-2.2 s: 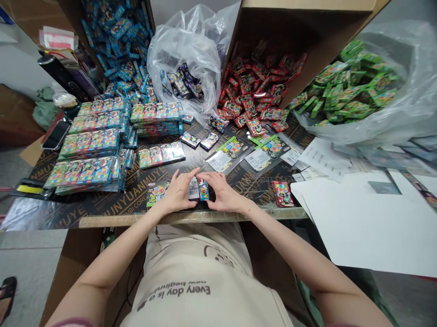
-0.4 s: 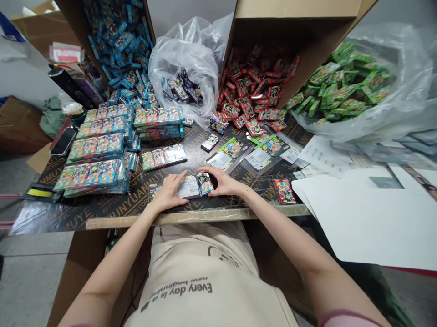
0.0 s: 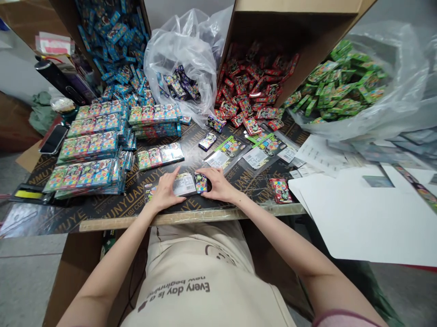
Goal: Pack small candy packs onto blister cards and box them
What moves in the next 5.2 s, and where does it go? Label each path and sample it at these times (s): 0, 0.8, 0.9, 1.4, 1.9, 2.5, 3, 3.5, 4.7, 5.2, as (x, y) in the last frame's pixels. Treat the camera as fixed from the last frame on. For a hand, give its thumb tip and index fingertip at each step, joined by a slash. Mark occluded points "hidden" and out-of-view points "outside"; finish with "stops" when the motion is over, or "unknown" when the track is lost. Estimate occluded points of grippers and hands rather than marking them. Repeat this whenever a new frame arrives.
red candy pack: (252, 126) (254, 125) (254, 126) (231, 166) (201, 185) (199, 190) (207, 184) (207, 184) hidden hidden
left hand: (184, 197)/(181, 167) (192, 199)/(195, 173) (194, 197)/(202, 180) (210, 194)/(205, 166) (200, 182)/(200, 184) (204, 184)/(206, 185) (190, 200)/(187, 170) (193, 199)/(186, 169) (195, 194)/(190, 174) (195, 192)/(190, 172)
right hand: (202, 192)/(194, 173) (238, 136)/(254, 120) (249, 132)/(263, 119) (217, 170)/(222, 151) (201, 197)/(203, 166) (198, 202)/(202, 169) (210, 193)/(205, 169) (200, 191)/(209, 163) (292, 110)/(296, 106) (284, 111)/(291, 111)

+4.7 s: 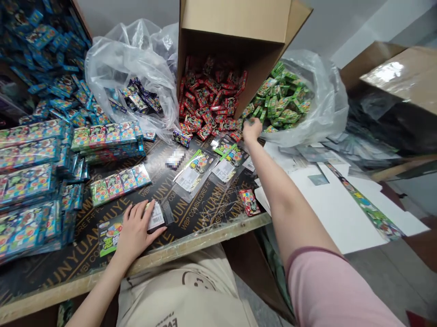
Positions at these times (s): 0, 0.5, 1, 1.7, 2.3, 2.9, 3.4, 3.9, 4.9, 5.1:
clear sleeve with printed card: (134, 227) (136, 221) (133, 225) (122, 249) (136, 225) (159, 248) (169, 254) (170, 257) (173, 256) (174, 257)
green candy pack: hidden hidden (258, 113) (163, 229) (162, 210) hidden hidden hidden hidden hidden
red candy pack: (236, 136) (239, 136) (239, 146) stops
left hand: (163, 225)/(155, 201) (163, 223)/(156, 199) (162, 225)/(154, 201) (157, 228)/(158, 232) (149, 230)/(138, 195) (136, 215)/(156, 210) (152, 223)/(151, 221) (158, 222)/(153, 224) (160, 234)/(169, 231) (160, 234)/(169, 231)
right hand: (246, 123)/(249, 119) (240, 123)/(246, 123) (260, 119)/(260, 112) (166, 242)/(160, 212) (162, 228)/(160, 189) (170, 197)/(179, 180) (172, 214)/(170, 208) (169, 219)/(172, 216) (210, 187)/(210, 176) (249, 174)/(250, 168)

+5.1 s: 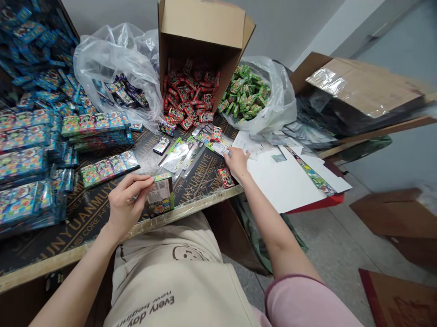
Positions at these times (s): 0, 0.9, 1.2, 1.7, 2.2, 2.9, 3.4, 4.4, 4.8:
clear sleeve with printed card: (160, 194) (151, 187) (144, 187) (141, 181) stops
white sticker sheet: (247, 144) (246, 144) (194, 151) (169, 182) (171, 199) (172, 204) (171, 209) (174, 207) (173, 207)
left hand: (149, 185)/(156, 182) (133, 168)/(135, 162) (159, 170)/(163, 171) (165, 187)/(164, 183) (168, 193)/(165, 185) (164, 191)/(163, 193) (156, 186)/(158, 197) (159, 186)/(158, 201) (161, 189)/(159, 204)
right hand: (224, 154)/(226, 150) (247, 151)/(245, 148) (208, 170)/(196, 164) (181, 186)/(192, 158) (178, 191)/(176, 181) (174, 190)/(172, 194) (172, 192)/(168, 190) (172, 185)/(172, 171) (166, 191)/(156, 177)

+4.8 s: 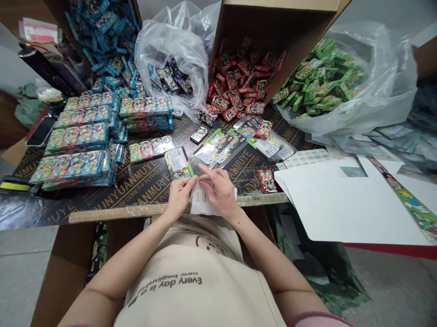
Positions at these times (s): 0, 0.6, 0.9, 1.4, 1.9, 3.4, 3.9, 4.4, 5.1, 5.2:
clear sleeve with printed card: (180, 166) (180, 166) (180, 166) (180, 166) (180, 166) (190, 179) (180, 172) (185, 161) (179, 183) (177, 182)
white sticker sheet: (208, 198) (207, 191) (221, 187) (222, 186) (211, 176) (215, 173) (247, 129) stops
left hand: (197, 177)/(193, 191) (200, 168)/(196, 183) (208, 163)/(205, 176) (210, 164)/(207, 176) (201, 156)/(201, 167) (187, 156)/(183, 159) unknown
right hand: (203, 180)/(198, 164) (212, 172)/(211, 155) (211, 170)/(219, 148) (209, 169)/(216, 148) (219, 168)/(227, 151) (179, 152)/(177, 117) (184, 163)/(221, 122) (224, 169)/(244, 148) (205, 155)/(207, 148) (199, 154)/(201, 155)

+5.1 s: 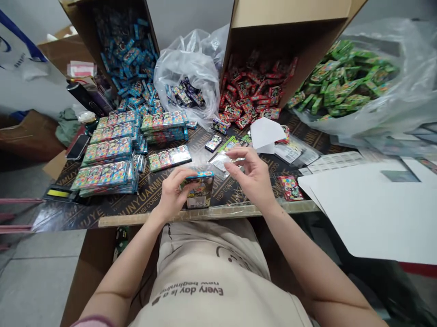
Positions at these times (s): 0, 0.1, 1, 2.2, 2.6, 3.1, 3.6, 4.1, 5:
clear sleeve with printed card: (199, 190) (197, 189) (193, 187) (181, 167) (168, 157) (168, 143) stops
white sticker sheet: (266, 134) (266, 134) (266, 134) (266, 134) (258, 126) (238, 174) (250, 168) (292, 169) (289, 168)
clear sleeve with printed card: (226, 154) (226, 154) (226, 154) (226, 154) (226, 154) (226, 154) (225, 158) (211, 161) (205, 197)
filled four-candy sleeve: (169, 158) (169, 158) (169, 158) (169, 158) (167, 162) (167, 148) stops
left hand: (198, 183)/(199, 175) (194, 183)/(196, 177) (188, 175)/(193, 174) (179, 173)/(178, 166) (186, 165)/(184, 152) (170, 154)/(170, 140) (223, 163)/(211, 153) (214, 171)/(209, 172) (202, 195)/(219, 198)
right hand: (225, 163)/(225, 156) (218, 162)/(220, 163) (201, 160)/(202, 147) (226, 140)/(239, 124) (260, 130)/(281, 112) (244, 177)/(255, 165) (257, 174)/(272, 158) (326, 174)/(370, 159) (209, 185)/(221, 162)

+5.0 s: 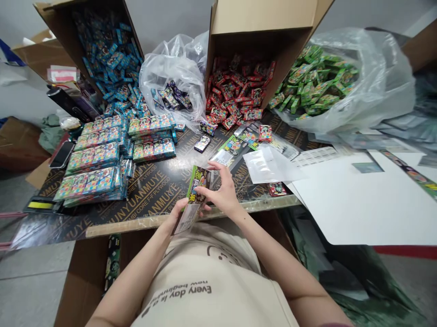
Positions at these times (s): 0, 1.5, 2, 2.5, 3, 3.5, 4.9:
clear sleeve with printed card: (193, 198) (182, 190) (201, 184) (196, 188) (197, 193) (199, 193) (179, 185)
left hand: (188, 196)/(206, 198) (175, 183)/(180, 190) (193, 181)/(190, 170) (189, 177)/(189, 169) (192, 180)/(188, 178) (190, 191)/(195, 187) (192, 188)/(189, 172)
right hand: (195, 186)/(206, 163) (193, 212)/(188, 196) (199, 167)/(203, 164) (201, 165)/(201, 163) (203, 175)/(199, 177) (208, 187)/(202, 182) (182, 142)/(183, 131)

